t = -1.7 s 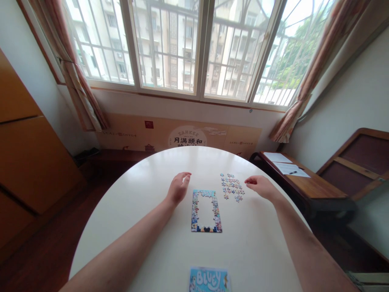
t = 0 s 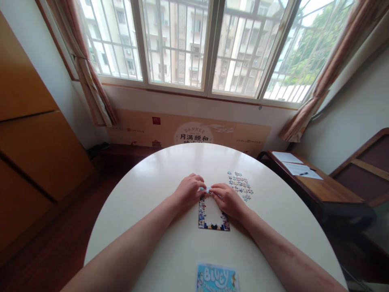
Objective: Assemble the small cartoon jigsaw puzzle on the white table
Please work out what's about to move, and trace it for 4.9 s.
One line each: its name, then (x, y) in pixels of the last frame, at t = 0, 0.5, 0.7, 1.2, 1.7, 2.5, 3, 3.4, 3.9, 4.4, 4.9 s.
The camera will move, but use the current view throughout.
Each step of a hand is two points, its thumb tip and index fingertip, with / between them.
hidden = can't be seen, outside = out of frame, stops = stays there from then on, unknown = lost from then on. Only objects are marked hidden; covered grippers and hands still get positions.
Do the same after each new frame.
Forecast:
left hand: (205, 191)/(207, 191) (203, 189)/(206, 191) (204, 189)/(207, 191) (204, 190)/(207, 193) (204, 190)/(206, 192) (202, 191)/(209, 194) (195, 181)/(203, 177) (196, 184)/(207, 188) (214, 200)/(214, 185) (215, 203)/(214, 186) (201, 176)/(202, 170)
right hand: (213, 194)/(207, 192) (213, 195)/(206, 192) (213, 194)/(207, 193) (212, 196)/(207, 193) (209, 196)/(207, 193) (212, 194)/(209, 195) (215, 191)/(211, 189) (258, 169)/(253, 165) (266, 174)/(262, 169) (259, 174)/(255, 171) (258, 174)/(254, 172)

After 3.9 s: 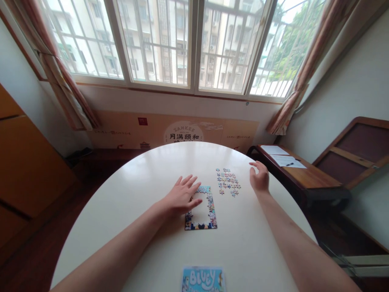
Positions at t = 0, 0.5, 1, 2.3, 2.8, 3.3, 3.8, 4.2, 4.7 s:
left hand: (201, 200)/(202, 184) (203, 203)/(202, 185) (188, 176)/(189, 170) (176, 172)/(172, 185) (178, 172)/(170, 184) (178, 172)/(171, 185) stops
right hand: (253, 168)/(249, 164) (246, 169)/(243, 166) (246, 169)/(242, 167) (244, 172)/(240, 171) stops

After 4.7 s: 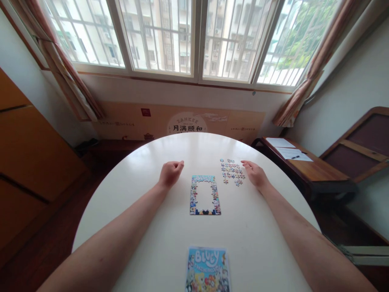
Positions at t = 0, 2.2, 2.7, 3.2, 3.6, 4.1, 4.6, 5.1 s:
right hand: (246, 163)/(241, 162) (250, 164)/(244, 160) (249, 164)/(243, 160) (251, 164)/(244, 161) (252, 164)/(246, 160) (242, 160)/(236, 159) (226, 161)/(227, 160) (224, 163)/(227, 160)

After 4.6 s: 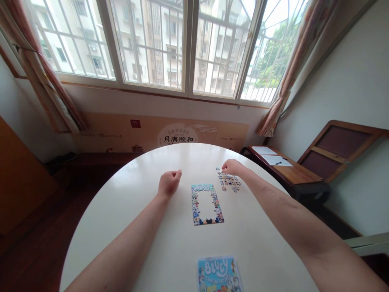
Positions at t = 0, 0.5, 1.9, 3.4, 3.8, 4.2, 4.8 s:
small jigsaw piece: (224, 170) (224, 171) (199, 192) stops
right hand: (222, 170)/(222, 170) (220, 172)/(222, 170) (198, 192)/(197, 192) (204, 193)/(203, 193) (204, 193)/(203, 194) (206, 189)/(202, 191) (219, 170)/(214, 170)

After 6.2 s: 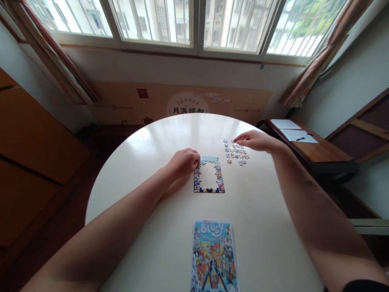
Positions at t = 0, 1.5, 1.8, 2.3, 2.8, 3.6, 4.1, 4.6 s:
small jigsaw piece: hidden (234, 142) (235, 142) (243, 144) (251, 147) (216, 155) (207, 161) (202, 164)
right hand: (237, 143)/(233, 143) (246, 140)/(239, 136) (239, 140)/(235, 140) (250, 141)/(243, 138) (253, 148)/(251, 148) (216, 155)/(217, 155) (208, 161)/(206, 162) (205, 165)/(205, 163)

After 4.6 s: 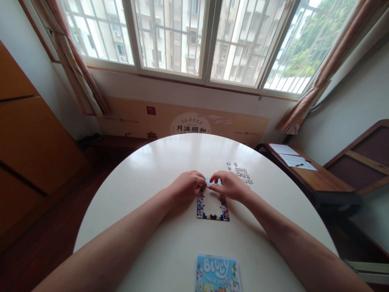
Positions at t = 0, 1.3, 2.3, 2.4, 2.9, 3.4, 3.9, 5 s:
small jigsaw piece: (245, 186) (245, 186) (245, 186) (245, 186) (245, 186) (244, 186) (244, 187) (221, 185)
left hand: (200, 187)/(208, 189) (199, 186)/(207, 188) (200, 184)/(211, 187) (200, 184)/(211, 186) (201, 185)/(209, 187) (200, 185)/(209, 188) (199, 181)/(205, 182) (217, 185)/(218, 185)
right hand: (210, 187)/(210, 185) (221, 174)/(214, 173) (268, 164)/(265, 162) (268, 164)/(265, 162) (260, 167)/(256, 165) (247, 186)/(243, 184) (247, 189)/(243, 189) (223, 187)/(221, 179)

